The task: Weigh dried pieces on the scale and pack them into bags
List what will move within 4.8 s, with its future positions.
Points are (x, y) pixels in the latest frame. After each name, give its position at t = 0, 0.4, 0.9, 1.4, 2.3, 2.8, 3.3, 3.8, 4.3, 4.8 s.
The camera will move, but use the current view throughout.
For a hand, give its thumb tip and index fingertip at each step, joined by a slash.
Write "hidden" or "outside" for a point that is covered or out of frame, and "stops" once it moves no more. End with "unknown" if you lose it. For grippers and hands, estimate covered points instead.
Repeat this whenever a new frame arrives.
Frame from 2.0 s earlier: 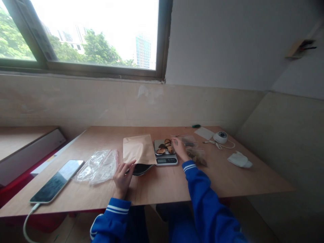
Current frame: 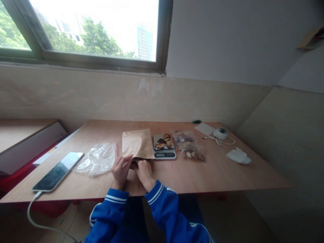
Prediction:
small dried brown piece: hidden (137, 167) (143, 163) (165, 147) hidden hidden hidden hidden hidden hidden
dried tan slice: hidden hidden hidden hidden hidden hidden hidden (137, 164) (152, 158) (161, 136)
right hand: (133, 164)/(131, 161) (140, 168)/(136, 168) (145, 166)/(141, 166) (167, 148)/(165, 148) (141, 170)/(135, 165) unknown

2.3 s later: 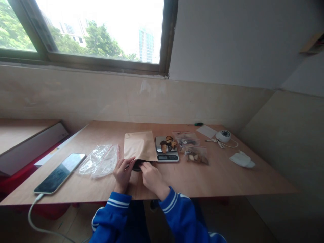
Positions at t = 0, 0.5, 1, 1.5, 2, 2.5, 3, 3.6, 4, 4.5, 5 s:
dried tan slice: hidden hidden hidden (140, 167) (156, 161) (164, 139) hidden hidden hidden hidden hidden
dried tan slice: hidden hidden hidden hidden hidden hidden hidden hidden hidden (156, 157) (159, 146)
left hand: (133, 161)/(134, 158) (134, 161)/(135, 159) (135, 162)/(135, 160) (134, 162)/(134, 160) (134, 161)/(134, 160) (134, 162)/(134, 160) (135, 161)/(135, 160) (134, 162)/(134, 160) (134, 162)/(135, 161) (125, 158)/(125, 157) (125, 158)/(126, 157)

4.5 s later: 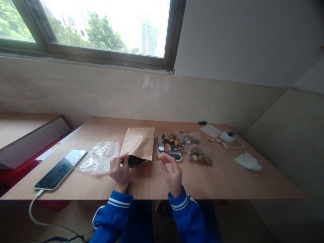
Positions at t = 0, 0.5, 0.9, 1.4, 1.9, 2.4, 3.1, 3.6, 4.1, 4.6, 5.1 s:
clear zip bag: (104, 158) (104, 158) (104, 158) (104, 158) (108, 155) (129, 149) (159, 148) (160, 157) (157, 155) (157, 154) (157, 159)
dried tan slice: (159, 157) (162, 145) (162, 145) hidden hidden hidden hidden hidden hidden hidden hidden
pinch of dried brown pieces: hidden hidden hidden hidden hidden hidden hidden hidden (173, 146) (175, 144) (163, 145)
left hand: (127, 156)/(127, 155) (127, 156)/(127, 155) (129, 155)/(128, 154) (123, 159)/(124, 150) (105, 158)/(99, 151) (125, 159)/(126, 153) (163, 164)/(166, 156) (150, 161)/(151, 159) (150, 159)/(150, 155) stops
right hand: (161, 162)/(161, 155) (162, 147)/(159, 146) (179, 159)/(175, 157) (185, 163)/(180, 161) (183, 163)/(178, 162) (173, 166)/(167, 165) (167, 160)/(165, 162) (177, 152)/(174, 156) (172, 147)/(172, 143) (177, 142)/(175, 144) (166, 145)/(163, 142)

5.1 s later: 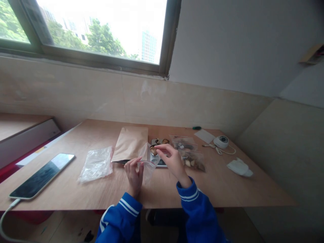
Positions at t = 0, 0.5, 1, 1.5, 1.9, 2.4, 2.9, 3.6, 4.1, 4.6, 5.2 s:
curled dried peel pieces: (166, 141) (166, 141) (166, 141) (166, 141) (166, 141) (166, 141) (166, 141) (166, 141) (161, 143) (164, 144) (149, 158)
pinch of dried brown pieces: hidden (161, 146) (167, 148) (168, 148) (153, 148) hidden hidden hidden hidden hidden hidden
pinch of dried brown pieces: hidden hidden hidden hidden hidden (159, 148) (160, 149) (149, 153) hidden hidden hidden
left hand: (141, 163)/(140, 158) (141, 163)/(141, 159) (141, 163)/(140, 160) (141, 163)/(141, 160) (140, 162)/(140, 159) (140, 162)/(141, 160) (140, 162)/(141, 159) (138, 162)/(138, 158) (139, 162)/(139, 159) (138, 162)/(138, 159) (136, 163)/(135, 161)
right hand: (157, 150)/(155, 147) (158, 152)/(159, 144) (165, 148)/(165, 145) (166, 147)/(166, 146) (154, 147)/(155, 141) (157, 147)/(155, 143) (158, 149)/(156, 146) (148, 151)/(146, 150) (157, 144)/(158, 139) (161, 145)/(162, 140) (150, 158)/(144, 152)

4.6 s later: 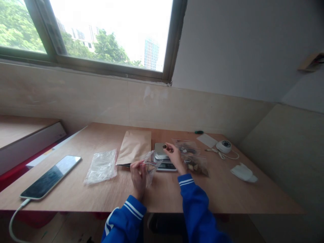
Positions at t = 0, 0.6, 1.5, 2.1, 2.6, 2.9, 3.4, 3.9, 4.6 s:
clear zip bag: (151, 169) (150, 169) (155, 176) (161, 173) (165, 173) (167, 174) (164, 175) stops
curled dried peel pieces: (168, 148) (153, 161) hidden hidden hidden hidden hidden hidden hidden
left hand: (143, 165)/(143, 162) (141, 166)/(140, 164) (152, 161)/(151, 160) (154, 164)/(157, 162) (156, 167)/(156, 168) (155, 167)/(155, 168) (153, 164)/(152, 166) (152, 164)/(152, 165) (155, 165)/(155, 165)
right hand: (165, 149)/(165, 143) (154, 161)/(149, 155) (164, 169)/(160, 164) (174, 169)/(172, 166) (177, 171)/(173, 168) (183, 172)/(179, 168) (181, 170)/(177, 167) (182, 169)/(180, 168) (175, 169)/(173, 166)

